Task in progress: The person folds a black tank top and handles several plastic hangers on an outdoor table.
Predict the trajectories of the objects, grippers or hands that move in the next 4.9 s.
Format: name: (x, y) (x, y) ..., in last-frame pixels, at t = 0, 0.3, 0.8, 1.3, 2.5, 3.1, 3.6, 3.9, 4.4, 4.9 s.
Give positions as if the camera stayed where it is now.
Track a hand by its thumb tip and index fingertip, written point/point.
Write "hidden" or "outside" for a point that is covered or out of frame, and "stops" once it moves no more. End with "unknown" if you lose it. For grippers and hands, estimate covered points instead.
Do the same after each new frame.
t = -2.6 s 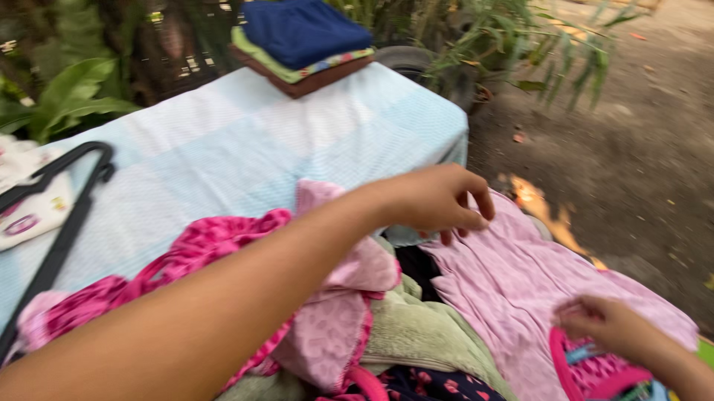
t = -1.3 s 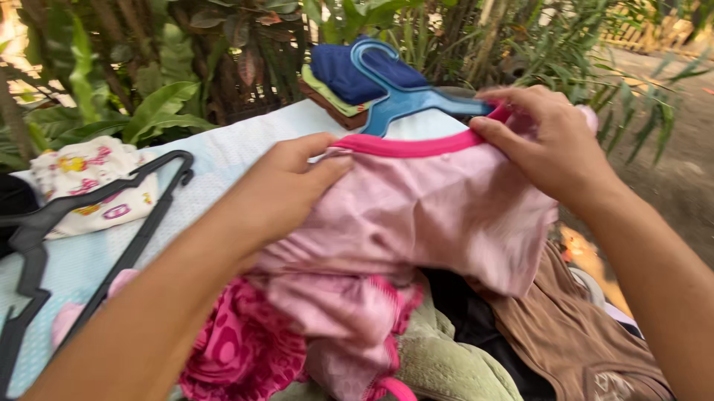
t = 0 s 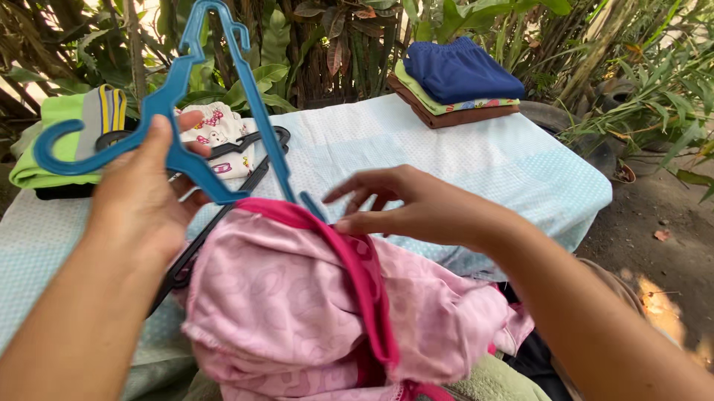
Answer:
pink leopard-print top: (324, 306) (318, 278) (347, 316) (303, 320) (280, 327) stops
blue plastic hanger: (201, 111) (160, 98) (257, 129) (185, 123) (196, 192) (203, 186) (204, 157) (263, 139) (330, 148) (332, 163)
black triangular hanger: (218, 184) (218, 184) (218, 184) (218, 184) (218, 184) (211, 178) (215, 159) (271, 136) (337, 148) (336, 164)
left hand: (155, 119)/(193, 124) (113, 84)/(150, 83) (228, 111)/(242, 105) (143, 81)/(187, 93) (192, 150)/(193, 171) (200, 170)/(139, 142) (188, 158)/(156, 119) (235, 141)/(237, 119) (263, 225)/(248, 226) (281, 187)/(281, 167)
right hand: (341, 234)/(335, 224) (304, 229)/(320, 187) (211, 315)/(209, 292) (58, 330)/(38, 316) (300, 287)/(293, 282) (341, 270)/(324, 266) (348, 182)/(336, 173) (352, 138)/(359, 134) (386, 144)/(392, 151) (408, 173)/(396, 156)

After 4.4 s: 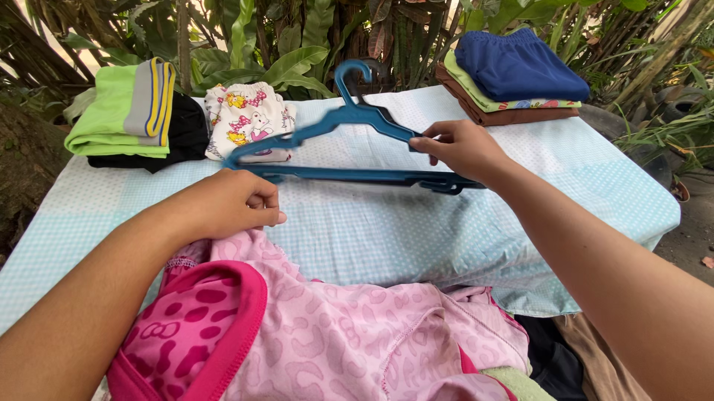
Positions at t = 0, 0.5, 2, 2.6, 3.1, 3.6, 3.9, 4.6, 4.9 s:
blue plastic hanger: (357, 145) (359, 164) (370, 173) stops
black triangular hanger: (366, 147) (364, 165) (372, 174) stops
brown tank top: (591, 356) (591, 356) outside outside (675, 350) (561, 295) (551, 270) (433, 266) (426, 260)
green plastic hanger: hidden hidden outside outside (699, 394) (557, 282) (531, 241) (316, 220) (285, 166)
left hand: (284, 221)/(269, 220) (306, 183)/(307, 163) (574, 353)/(611, 346) (594, 335)/(634, 320) (572, 280)/(655, 245) (568, 232)/(510, 186) (509, 201)/(496, 212) (325, 207)/(316, 241) (263, 152)/(276, 179)
right hand: (416, 145)/(421, 153) (436, 177)/(425, 159) outside (672, 371)/(664, 355) (638, 249)/(610, 247) (672, 162)/(652, 158) (688, 109)/(673, 105) (517, 70)/(502, 75) (519, 149)/(509, 152)

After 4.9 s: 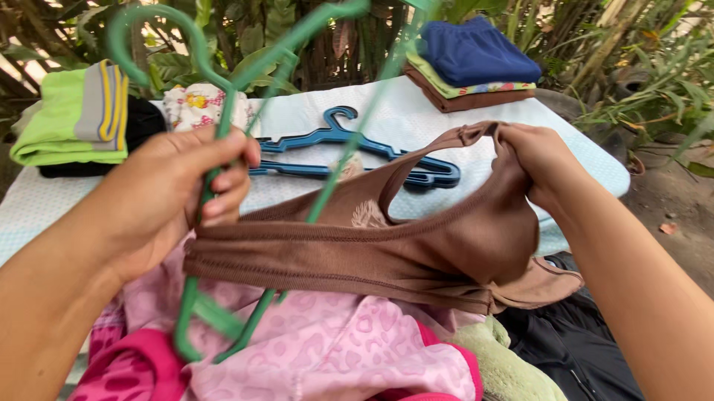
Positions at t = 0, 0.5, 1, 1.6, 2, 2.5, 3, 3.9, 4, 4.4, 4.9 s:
brown tank top: (413, 239) (371, 265) (331, 319) stops
green plastic hanger: (268, 156) (183, 30) (246, 102) (306, 48) (274, 74) (338, 159) (356, 168) stops
black shorts: (563, 351) (563, 351) (563, 351) (563, 351) (563, 351) (563, 351) (563, 351) outside outside (621, 317) (566, 314)
black open-bottom hanger: hidden hidden hidden hidden hidden hidden hidden outside outside outside (642, 267)
left hand: (245, 139)/(260, 165) outside/(115, 12) (236, 77)/(247, 96) (299, 27)/(297, 54) (328, 39)/(332, 59) (343, 175)/(346, 164) (575, 338)/(593, 338) (652, 380)/(649, 355) (650, 351)/(640, 332) (671, 283)/(666, 281) (578, 260)/(573, 255)
right hand: (494, 127)/(485, 130) (371, 262)/(362, 245) (248, 341)/(220, 311) (420, 117)/(469, 62) (476, 72)/(469, 79) (451, 167)/(455, 159) (571, 396)/(576, 372) outside/(705, 328) outside outside (706, 324)/(684, 308)

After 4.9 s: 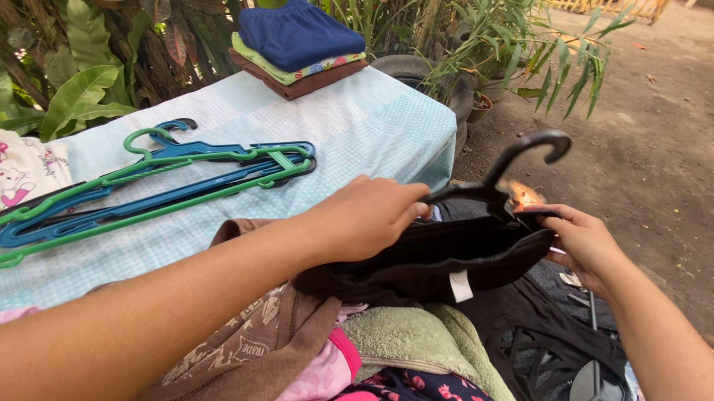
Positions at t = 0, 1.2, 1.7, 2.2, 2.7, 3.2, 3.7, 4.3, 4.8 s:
black shorts: (430, 262) (279, 252) (313, 355) stops
black open-bottom hanger: (485, 195) (151, 101) (161, 166) stops
black strappy tank top: (535, 329) (535, 329) (535, 329) (535, 329) (535, 329) (514, 317) (480, 260) (442, 250) (420, 257)
dark gray thin hanger: (588, 379) (588, 379) (588, 379) (588, 379) (587, 390) (548, 296) (535, 210) (577, 204) (536, 109)
left hand: (425, 210)/(425, 206) (94, 124)/(116, 152) (191, 146)/(183, 130) (513, 332)/(514, 321) (509, 332)/(510, 326) (531, 318)/(530, 290) (493, 232)/(485, 216) (391, 205)/(367, 199) (403, 254)/(380, 238)
right hand: (550, 220)/(534, 213) (244, 153)/(234, 173) (487, 274)/(486, 272) outside outside/(608, 387) (539, 296)/(548, 276) (551, 204)/(555, 196) (621, 214)/(609, 220) (633, 79)/(593, 121)

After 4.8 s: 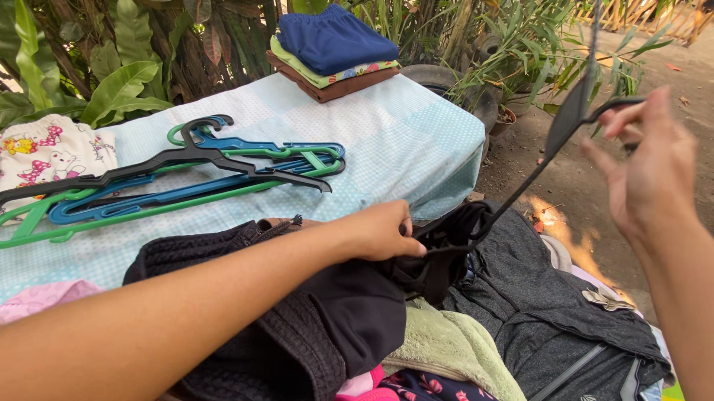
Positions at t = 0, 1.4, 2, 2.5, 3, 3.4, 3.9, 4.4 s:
blue plastic hanger: (201, 176) (201, 176) (201, 176) (213, 186) (202, 188) (168, 152) outside outside
black triangular hanger: hidden hidden hidden hidden hidden (185, 148) outside outside
green plastic hanger: (178, 189) (178, 189) (178, 189) (205, 193) (202, 196) (155, 165) outside outside
black open-bottom hanger: (190, 156) (190, 156) (190, 156) (216, 154) (196, 134) (180, 114) outside outside
black strappy tank top: (441, 256) (210, 304) stops
dark gray thin hanger: (569, 117) (268, 123) (179, 132) (195, 161) (187, 145) (161, 142) outside outside
left hand: (424, 252)/(402, 235) (54, 303)/(64, 230) outside (183, 191)/(168, 175) (185, 182)/(159, 161) (148, 174)/(118, 118) outside outside
right hand: (672, 91)/(627, 131) (266, 101)/(279, 124) (171, 113)/(170, 125) (250, 181)/(253, 130) (238, 157)/(235, 132) (219, 150)/(207, 111) (35, 176)/(54, 149) outside

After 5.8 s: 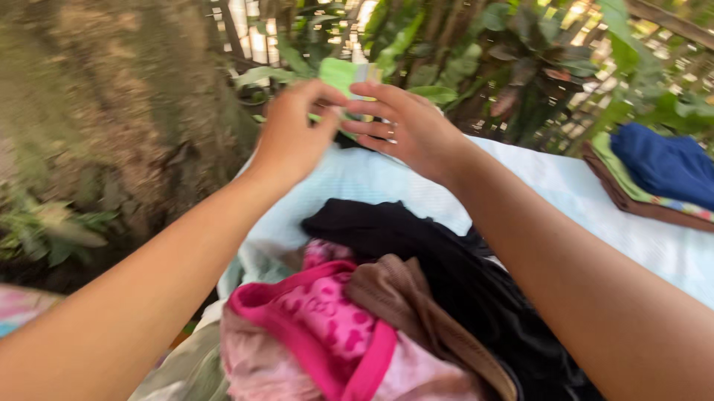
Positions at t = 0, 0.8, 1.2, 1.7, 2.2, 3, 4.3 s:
black strappy tank top: (457, 278) (457, 278) (457, 278) (457, 278) (465, 353) (484, 269) (478, 242)
left hand: (337, 109)/(338, 100) (461, 231)/(466, 174) (492, 227)/(506, 173) (489, 260)/(482, 220) (482, 291)/(476, 282) (507, 271)/(500, 251) (565, 204)/(563, 228)
right hand: (376, 84)/(356, 90) (469, 166)/(466, 155) (516, 197)/(514, 186) (539, 274)/(560, 252) (548, 319)/(538, 308) (577, 312)/(573, 322) (574, 216)/(584, 203)

